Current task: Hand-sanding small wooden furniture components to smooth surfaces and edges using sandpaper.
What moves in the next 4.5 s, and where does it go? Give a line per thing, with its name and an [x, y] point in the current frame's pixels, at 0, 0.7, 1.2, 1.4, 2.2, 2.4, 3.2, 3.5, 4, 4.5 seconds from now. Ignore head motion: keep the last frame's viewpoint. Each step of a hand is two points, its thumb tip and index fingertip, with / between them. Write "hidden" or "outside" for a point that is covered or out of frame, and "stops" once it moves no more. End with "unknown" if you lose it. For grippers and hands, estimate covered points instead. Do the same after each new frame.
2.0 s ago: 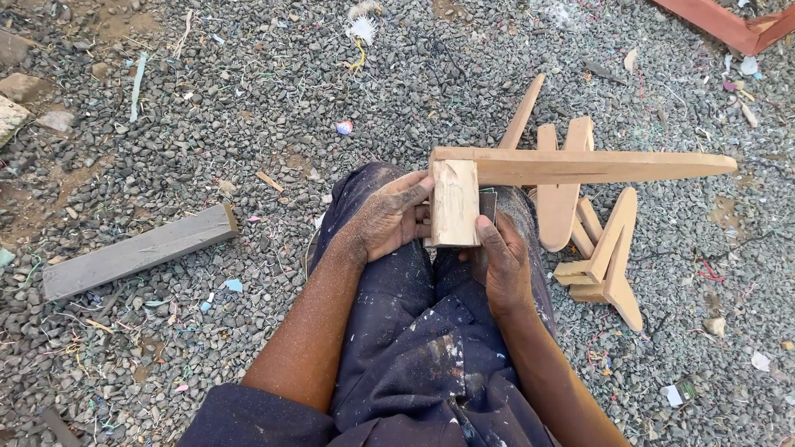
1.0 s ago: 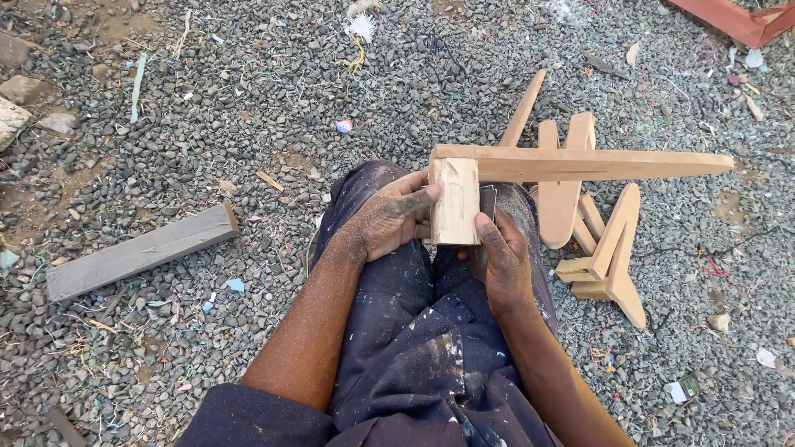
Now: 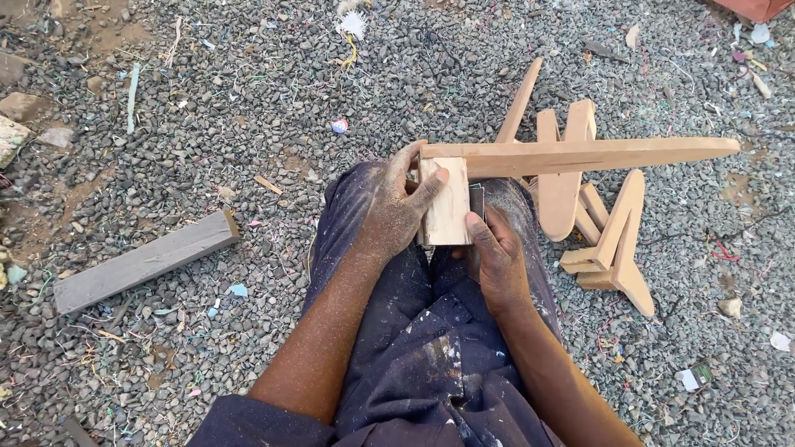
wooden furniture leg with attached block: [529, 159] [531, 155] [527, 158] [529, 161] [531, 154] [535, 153] [547, 156] [544, 154] [524, 154] [534, 154]
folded dark sandpaper with green backing: [477, 200] [480, 195] [481, 212] [449, 257] [442, 240] [444, 204] [476, 174] [471, 164] [472, 205] [470, 180]
left hand: [445, 173]/[425, 146] [463, 183]/[422, 148] [439, 153]/[445, 161] [409, 150]/[458, 166] [409, 142]/[457, 156] [416, 130]/[474, 152] [406, 139]/[466, 165] [415, 133]/[462, 151] [403, 140]/[452, 162] [406, 138]/[449, 177]
right hand: [472, 215]/[465, 197] [477, 214]/[466, 200] [467, 224]/[483, 190] [430, 277]/[455, 227] [418, 263]/[443, 218] [421, 227]/[451, 175] [456, 175]/[501, 132] [444, 161]/[493, 120] [442, 207]/[497, 168] [437, 175]/[499, 151]

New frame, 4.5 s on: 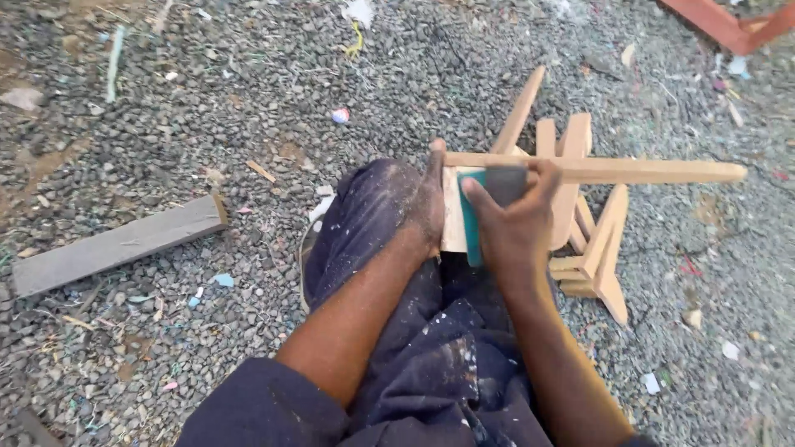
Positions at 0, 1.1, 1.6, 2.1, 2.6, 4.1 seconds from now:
wooden furniture leg with attached block: [562, 170] [582, 175] [560, 164] [576, 162] [555, 162] [566, 159]
folded dark sandpaper with green backing: [496, 190] [494, 166] [493, 193] [487, 153] [490, 211] [481, 175]
left hand: [433, 140]/[471, 183] [438, 136]/[477, 177] [439, 131]/[477, 170] [431, 125]/[479, 165] [431, 144]/[473, 167] [432, 135]/[456, 153]
right hand: [465, 182]/[526, 163] [467, 171]/[518, 138] [458, 193]/[514, 166] [457, 152]/[513, 122] [453, 216]/[508, 187] [452, 174]/[506, 148]

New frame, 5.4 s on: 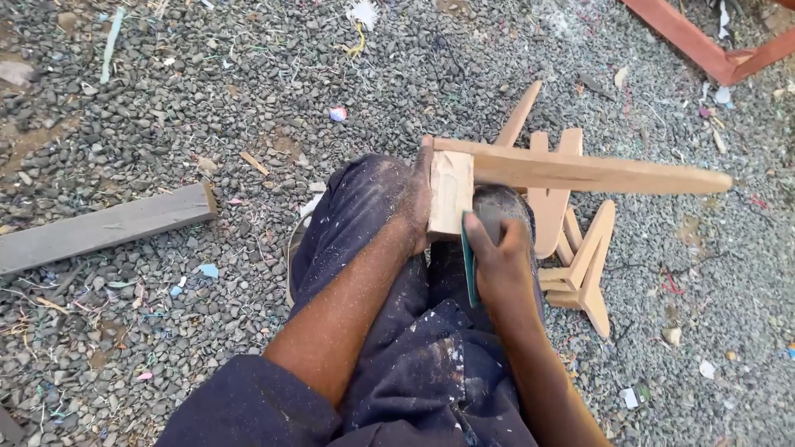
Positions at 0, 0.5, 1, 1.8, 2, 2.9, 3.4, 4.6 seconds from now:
wooden furniture leg with attached block: [537, 169] [529, 169] [531, 169] [560, 172] [538, 172] [546, 173] [542, 170] [533, 172]
folded dark sandpaper with green backing: [477, 241] [488, 230] [481, 212] [490, 142] [488, 210] [501, 260] [494, 254] [478, 235]
left hand: [419, 136]/[454, 167] [420, 135]/[457, 169] [423, 136]/[459, 164] [437, 131]/[454, 160] [433, 136]/[453, 167] [424, 137]/[469, 177] [454, 146]/[462, 168] [458, 147]/[474, 171]
right hand: [466, 218]/[496, 225] [462, 218]/[514, 208] [451, 211]/[502, 188] [464, 142]/[521, 115] [456, 202]/[509, 177] [527, 224]/[492, 227] [526, 226]/[517, 218] [450, 257]/[474, 199]

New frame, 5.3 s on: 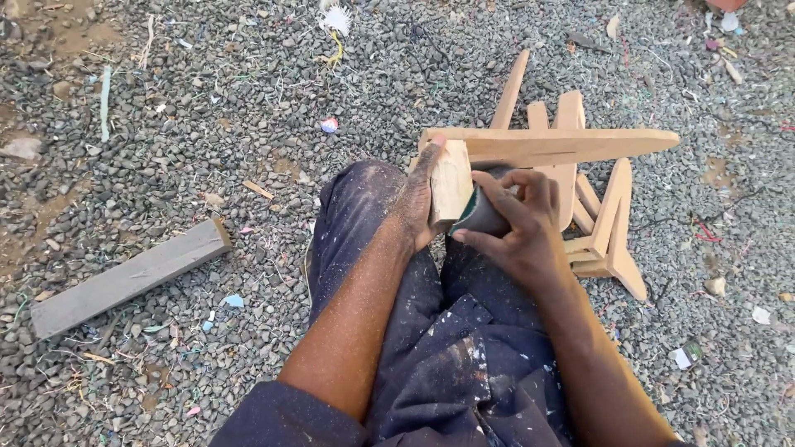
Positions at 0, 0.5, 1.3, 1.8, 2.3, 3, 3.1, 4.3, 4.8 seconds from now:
wooden furniture leg with attached block: [515, 147] [516, 145] [504, 138] [507, 131] [496, 129] [497, 131] [495, 135] [490, 126] [490, 128]
folded dark sandpaper with green backing: [481, 214] [504, 201] [474, 250] [452, 264] [460, 247] [461, 252] [465, 251] [460, 249] [458, 252]
left hand: [435, 131]/[457, 152] [416, 143]/[445, 162] [420, 138]/[437, 149] [420, 145]/[426, 154] [416, 143]/[422, 150] [417, 143]/[426, 153] [416, 145]/[426, 154] [408, 140]/[418, 144] [410, 141]/[417, 143]
right hand: [452, 242]/[475, 175] [475, 216]/[520, 160] [473, 209]/[475, 194] [477, 208]/[467, 204] [483, 195]/[453, 197] [482, 210]/[466, 204] [482, 212]/[474, 195] [479, 209]/[459, 215] [472, 212]/[453, 212]

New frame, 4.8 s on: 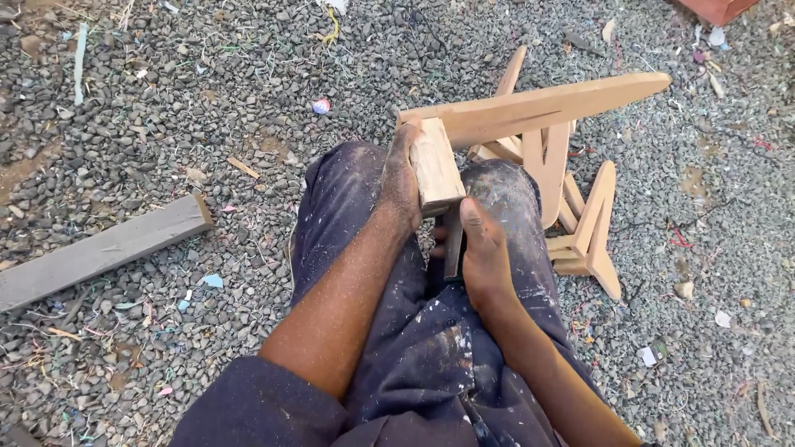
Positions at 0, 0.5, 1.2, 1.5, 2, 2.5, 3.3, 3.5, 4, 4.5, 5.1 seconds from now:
wooden furniture leg with attached block: [494, 118] [496, 117] [494, 115] [490, 124] [490, 116] [492, 117] [484, 105] [485, 102] [480, 105] [476, 102] [482, 109]
folded dark sandpaper with green backing: [453, 242] [459, 239] [463, 216] [445, 219] [462, 208] [435, 222] [456, 237] [447, 238] [454, 238] [466, 230] [451, 242]
right hand: [472, 203]/[451, 202] [477, 203]/[460, 190] [432, 219]/[476, 171] [418, 228]/[464, 172] [428, 216]/[480, 163] [408, 236]/[446, 180] [483, 202]/[453, 197] [470, 205]/[440, 199] [477, 199]/[442, 195] [485, 196]/[456, 190] [471, 205]/[441, 203]

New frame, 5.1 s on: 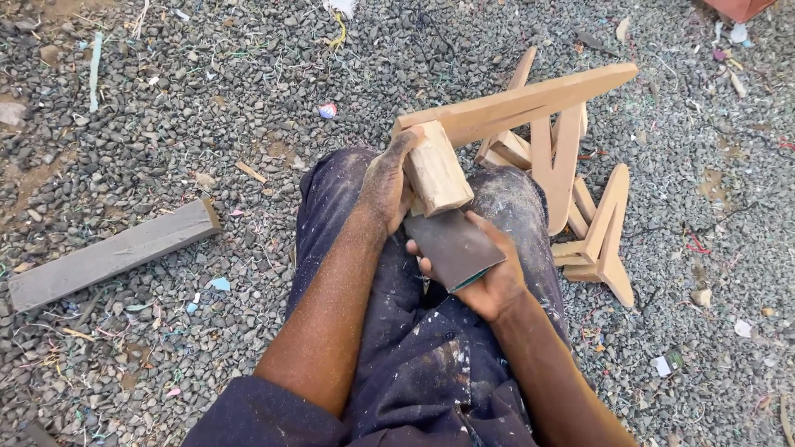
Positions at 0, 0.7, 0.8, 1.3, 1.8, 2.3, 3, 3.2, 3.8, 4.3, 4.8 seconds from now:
wooden furniture leg with attached block: [484, 114] [481, 105] [480, 106] [485, 108] [484, 110] [487, 111] [486, 114] [484, 116] [489, 122] [494, 132] [504, 148]
folded dark sandpaper with green backing: [455, 250] [452, 251] [452, 253] [446, 251] [466, 242] [459, 240] [460, 253] [475, 249] [525, 229] [541, 223] [553, 209]
left hand: [414, 124]/[417, 139] [420, 129]/[419, 137] [417, 120]/[418, 137] [410, 138]/[420, 139] [415, 132]/[422, 139] [423, 137]/[428, 145] [418, 135]/[422, 139] [417, 127]/[430, 145] [422, 145]/[433, 144] [415, 136]/[431, 145] [461, 171]/[459, 171]
right hand: [474, 211]/[444, 210] [468, 216]/[446, 216] [476, 207]/[444, 215] [465, 210]/[436, 214] [489, 207]/[455, 202] [489, 201]/[450, 201] [481, 210]/[447, 214] [492, 207]/[463, 210] [557, 204]/[520, 192] [588, 205]/[536, 177] [605, 199]/[560, 159]

